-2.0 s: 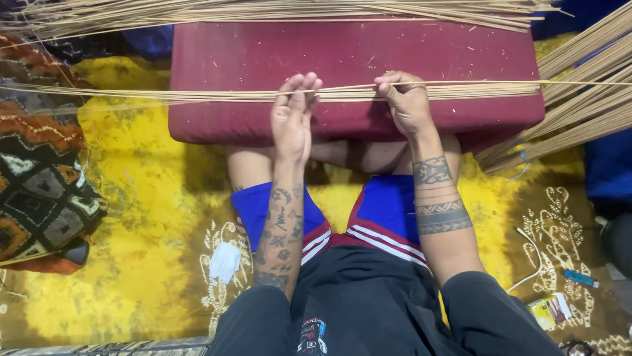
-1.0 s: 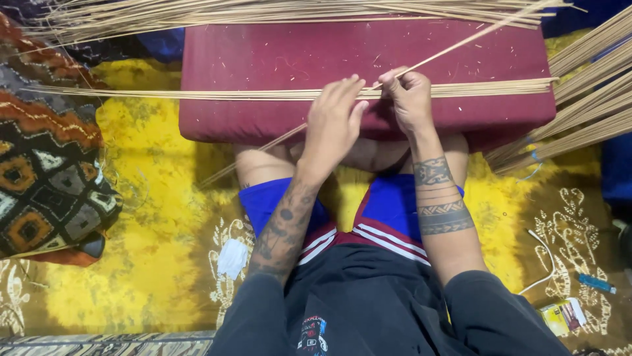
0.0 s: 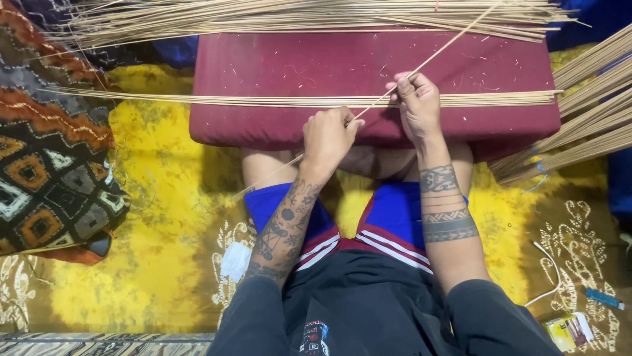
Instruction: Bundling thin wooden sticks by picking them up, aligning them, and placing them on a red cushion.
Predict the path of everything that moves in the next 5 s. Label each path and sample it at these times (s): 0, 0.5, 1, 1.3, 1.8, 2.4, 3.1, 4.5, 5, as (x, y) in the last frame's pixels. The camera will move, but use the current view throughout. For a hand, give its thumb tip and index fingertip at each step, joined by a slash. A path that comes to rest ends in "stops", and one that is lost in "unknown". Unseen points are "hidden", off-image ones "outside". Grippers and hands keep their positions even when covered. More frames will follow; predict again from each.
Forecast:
thin wooden stick: (377, 100) (379, 108) (383, 107) (383, 106) (382, 109) (385, 110) (382, 105) (298, 105) (303, 106)
left hand: (357, 123)/(354, 123) (366, 121)/(364, 120) (368, 125)/(363, 118) (370, 130)/(366, 117) (366, 128)/(364, 112) (372, 131)/(371, 117) (375, 133)/(372, 117) (357, 104)/(366, 99) (359, 106)/(370, 100)
right hand: (400, 76)/(396, 76) (409, 74)/(401, 82) (413, 72)/(398, 89) (412, 72)/(395, 89) (405, 78)/(396, 89) (413, 73)/(398, 92) (415, 72)/(397, 88) (401, 84)/(400, 72) (521, 81)/(584, 95)

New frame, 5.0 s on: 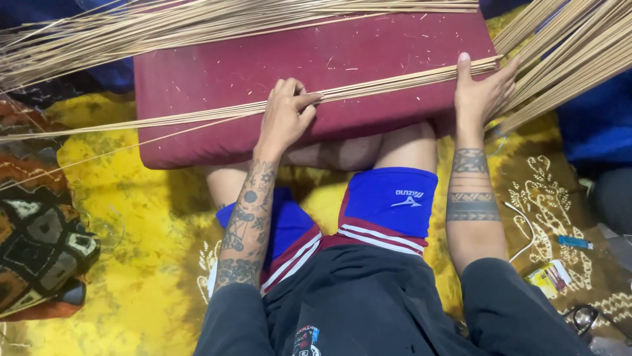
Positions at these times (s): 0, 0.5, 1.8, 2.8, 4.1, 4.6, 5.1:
thin wooden stick: hidden hidden hidden hidden (241, 80) (220, 107) (220, 148)
left hand: (311, 105)/(321, 96) (314, 102)/(317, 95) (317, 99)/(322, 94) (317, 98)/(320, 93) (279, 64)/(281, 65) (290, 77)/(295, 69) (279, 117)/(281, 107)
right hand: (464, 53)/(522, 58) (457, 57)/(510, 55) (487, 64)/(523, 50) (391, 47)/(426, 16) (355, 62)/(392, 28) (356, 65)/(392, 33) (361, 64)/(381, 33)

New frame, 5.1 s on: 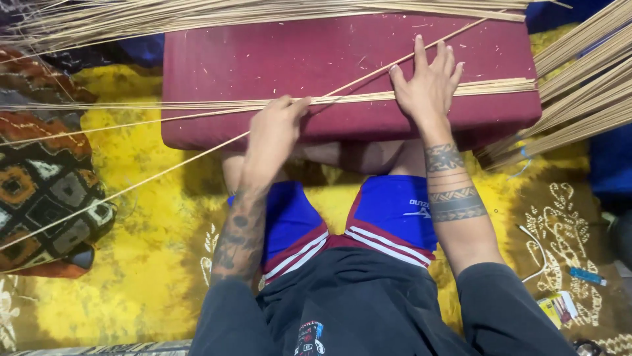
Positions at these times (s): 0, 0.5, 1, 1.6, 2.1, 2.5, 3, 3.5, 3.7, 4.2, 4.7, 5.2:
thin wooden stick: (242, 136) (229, 163) (316, 136) (204, 166) (263, 196) (235, 204) (224, 177) (233, 142) (238, 128) (255, 125) (359, 81) (329, 78)
left hand: (305, 112)/(308, 102) (227, 170)/(225, 158) (363, 85)/(368, 88) (316, 108)/(317, 107) (376, 91)/(372, 89) (306, 149)/(303, 151) (325, 117)/(317, 125) (257, 130)/(255, 132) (278, 107)/(276, 112) (273, 120)/(270, 120) (310, 95)/(310, 96) (231, 94)/(229, 91)
right hand: (394, 68)/(419, 37) (395, 66)/(413, 40) (384, 66)/(409, 41) (392, 67)/(411, 41) (386, 67)/(410, 46) (383, 69)/(413, 45) (390, 68)/(413, 44) (392, 68)/(416, 44) (388, 69)/(409, 45) (386, 70)/(411, 49) (382, 70)/(402, 47) (390, 69)/(398, 52)

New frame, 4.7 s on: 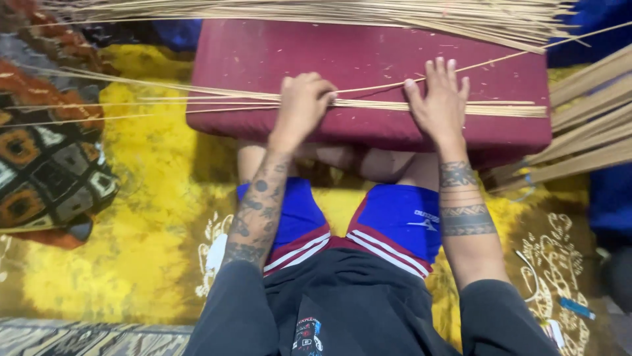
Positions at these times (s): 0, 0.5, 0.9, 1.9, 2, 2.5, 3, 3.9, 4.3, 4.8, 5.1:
thin wooden stick: (385, 87) (356, 81) (332, 78) (340, 86) (338, 83) (272, 90) (279, 86) (303, 95) hidden hidden hidden
left hand: (336, 95)/(335, 96) (261, 83)/(259, 80) (213, 57)/(194, 43) (234, 71)/(240, 67) (265, 67)/(255, 59) (159, 89)/(164, 82) (177, 66)/(174, 58) (306, 98)/(292, 75) (336, 117)/(312, 81) (339, 118)/(317, 80) (329, 109)/(320, 84)
right hand: (408, 80)/(429, 61) (416, 80)/(424, 65) (414, 81)/(417, 82) (414, 82)/(412, 75) (411, 83)/(411, 74) (426, 86)/(425, 74) (411, 83)/(415, 78) (415, 84)/(418, 73) (415, 79)/(426, 64) (407, 88)/(421, 64) (411, 86)/(419, 65)

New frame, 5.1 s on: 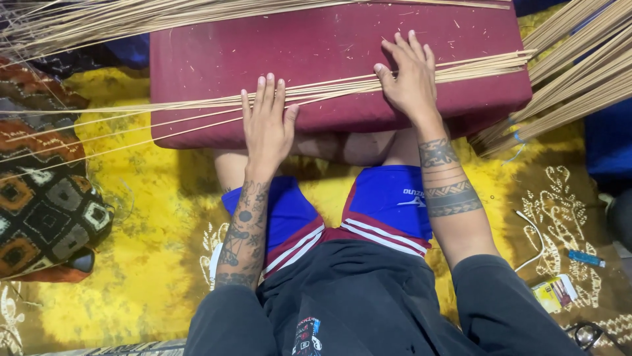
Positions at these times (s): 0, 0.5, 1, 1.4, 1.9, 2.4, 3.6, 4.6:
bundle of thin wooden sticks: (272, 97) (272, 99) (271, 99) (270, 98) (264, 101) (259, 100) stops
thin wooden stick: hidden hidden hidden hidden hidden hidden (301, 59) (237, 103)
left hand: (295, 105)/(282, 80) (284, 99)/(284, 90) (284, 98)/(285, 89) (290, 97)/(288, 92) (290, 98)/(287, 93) (282, 24)/outside (277, 73)/(300, 60) (145, 109)/(140, 94)
right hand: (377, 66)/(383, 41) (443, 52)/(444, 34) (501, 60)/(539, 48) (505, 59)/(537, 46) (344, 69)/(367, 32) (330, 71)/(352, 40) (348, 69)/(346, 55) (335, 90)/(334, 90)

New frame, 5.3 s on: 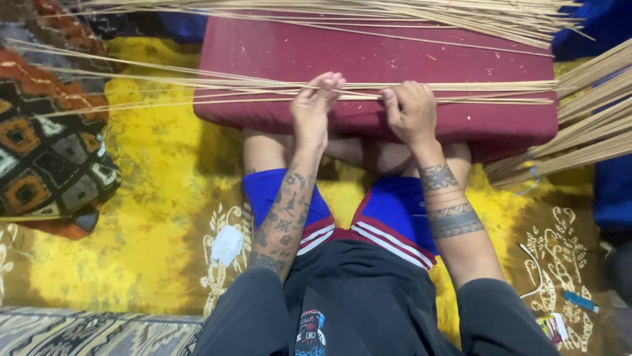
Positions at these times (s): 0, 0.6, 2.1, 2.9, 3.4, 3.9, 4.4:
thin wooden stick: (301, 87) (311, 89) (302, 93) (304, 94) (304, 94) (273, 89) (275, 91)
left hand: (331, 82)/(330, 72) (312, 80)/(308, 74) (300, 86)/(300, 82) (311, 90)/(312, 88) (308, 90)/(309, 86) (257, 90)/(256, 87) (277, 94)/(276, 91)
right hand: (386, 92)/(386, 96) (377, 97)/(380, 90) (380, 93)/(382, 86) (393, 91)/(392, 91) (409, 78)/(407, 81) (419, 80)/(442, 63) (462, 69)/(460, 70)

